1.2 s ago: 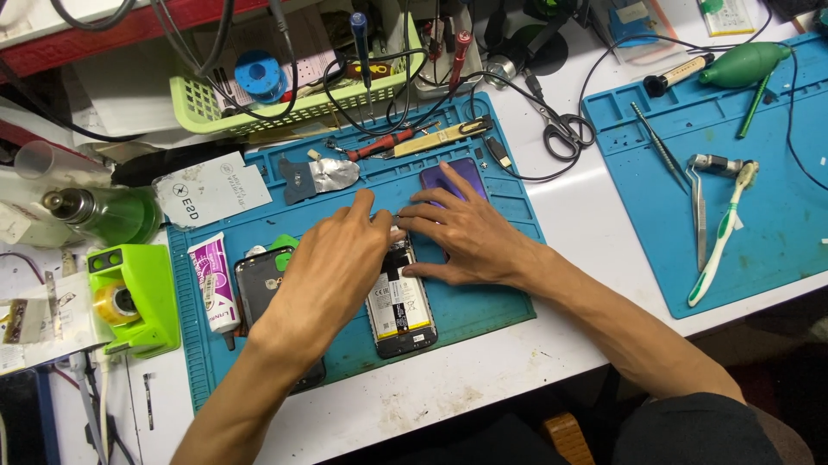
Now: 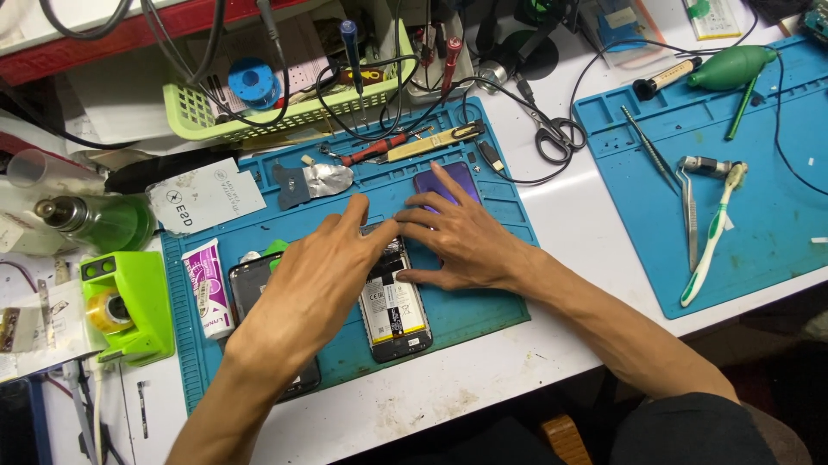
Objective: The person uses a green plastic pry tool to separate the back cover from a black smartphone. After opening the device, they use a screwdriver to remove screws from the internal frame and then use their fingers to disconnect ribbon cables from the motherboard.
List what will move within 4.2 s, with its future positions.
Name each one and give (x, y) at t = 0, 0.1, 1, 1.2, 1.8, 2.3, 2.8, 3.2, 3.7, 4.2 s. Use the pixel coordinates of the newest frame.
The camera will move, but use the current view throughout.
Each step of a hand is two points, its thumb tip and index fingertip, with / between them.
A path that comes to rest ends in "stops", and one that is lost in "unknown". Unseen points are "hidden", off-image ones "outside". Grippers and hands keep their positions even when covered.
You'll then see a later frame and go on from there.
small black ribbon-cable component: hidden hidden (373, 242) (373, 242) (352, 242) stops
left hand: (347, 258)/(382, 237) (373, 244)/(362, 235) (335, 250)/(355, 241) (333, 250)/(356, 242) (292, 253)/(311, 246) (297, 247)/(317, 237) (300, 247)/(320, 239) (299, 249)/(323, 238) (340, 232)/(332, 237) (303, 244)/(332, 228)
right hand: (396, 280)/(395, 230) (396, 280)/(390, 228) (397, 250)/(409, 241) (396, 243)/(408, 240) (394, 276)/(394, 240) (394, 270)/(395, 241) stops

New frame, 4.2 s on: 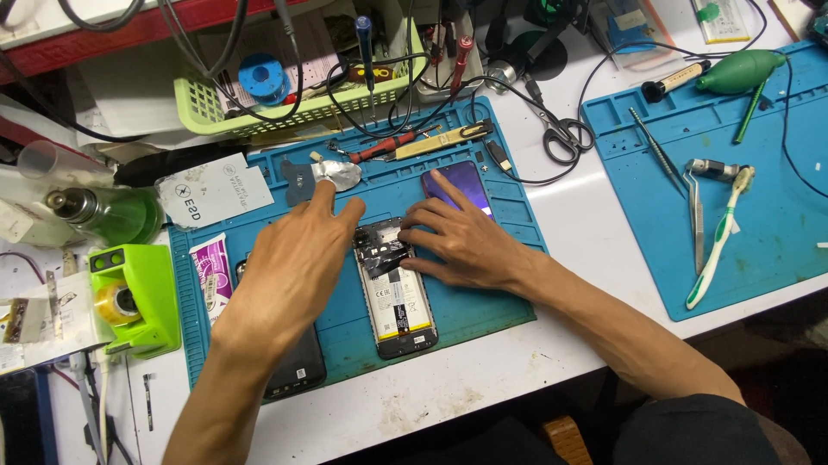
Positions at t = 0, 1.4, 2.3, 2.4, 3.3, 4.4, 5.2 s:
left hand: (311, 240)/(341, 224) (310, 242)/(338, 234) (358, 242)/(345, 242) (360, 243)/(348, 242) (358, 246)/(342, 245) (379, 245)/(405, 239) (374, 238)/(398, 218)
right hand: (401, 266)/(403, 241) (401, 266)/(400, 239) (397, 261)/(407, 242) (398, 258)/(410, 245) (400, 274)/(408, 248) (410, 267)/(415, 235) (407, 282)/(402, 224)

